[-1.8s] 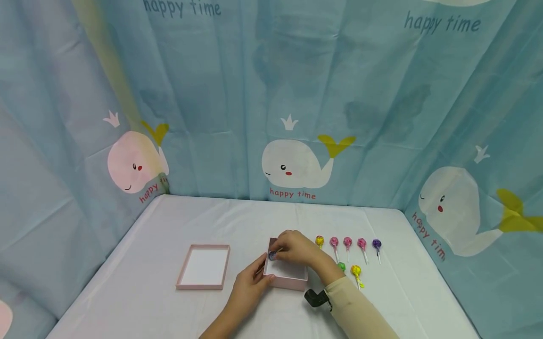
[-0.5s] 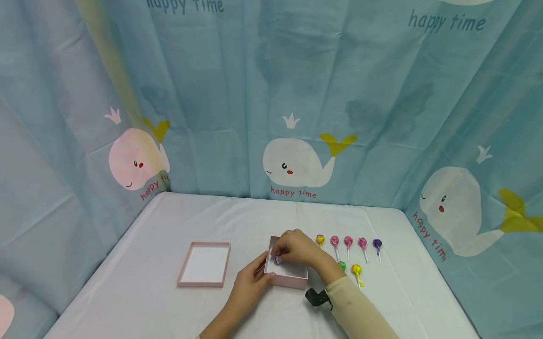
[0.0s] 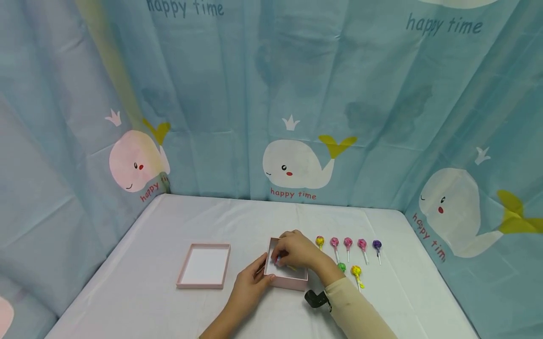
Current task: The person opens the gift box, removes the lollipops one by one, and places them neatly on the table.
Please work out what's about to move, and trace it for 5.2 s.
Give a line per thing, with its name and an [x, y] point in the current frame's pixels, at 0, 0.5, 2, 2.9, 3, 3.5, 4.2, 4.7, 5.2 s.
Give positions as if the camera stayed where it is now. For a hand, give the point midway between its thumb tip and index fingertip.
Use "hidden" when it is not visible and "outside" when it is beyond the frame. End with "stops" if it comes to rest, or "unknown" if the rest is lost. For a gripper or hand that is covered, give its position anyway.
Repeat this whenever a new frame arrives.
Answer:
blue lollipop with yellow stick: [280, 262] [284, 256] [350, 248] [376, 265] [377, 267] [375, 272] [372, 277] stops
right hand: [269, 264] [270, 251] [340, 242] [367, 258] [369, 259] [366, 264] [362, 271] [364, 272] [366, 269]

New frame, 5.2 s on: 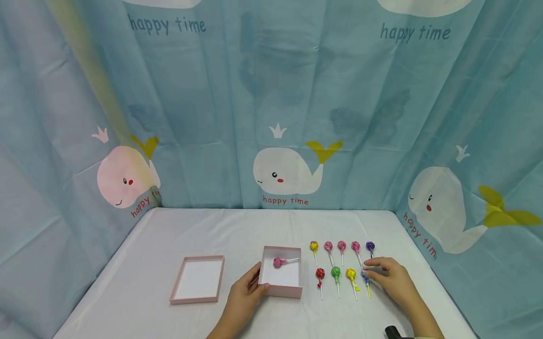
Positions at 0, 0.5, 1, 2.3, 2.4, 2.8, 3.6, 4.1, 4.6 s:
right hand: [361, 271] [360, 268] [356, 258] [308, 236] [303, 236] [289, 238] [272, 256] [270, 261] [268, 266]

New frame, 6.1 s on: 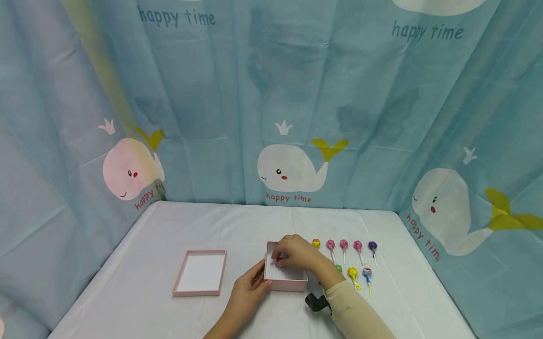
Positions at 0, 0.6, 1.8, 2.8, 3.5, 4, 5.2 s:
pink lollipop with white stick: [281, 259] [278, 264] [275, 256] [310, 243] [348, 244] [371, 251] [382, 273]
right hand: [270, 264] [269, 268] [264, 256] [301, 240] [340, 241] [364, 247] [375, 268]

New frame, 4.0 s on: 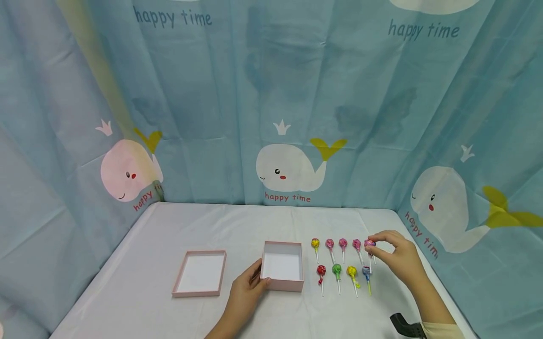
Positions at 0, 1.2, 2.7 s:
pink lollipop with white stick: [370, 250] [381, 271] [381, 273]
right hand: [363, 246] [374, 267] [375, 266]

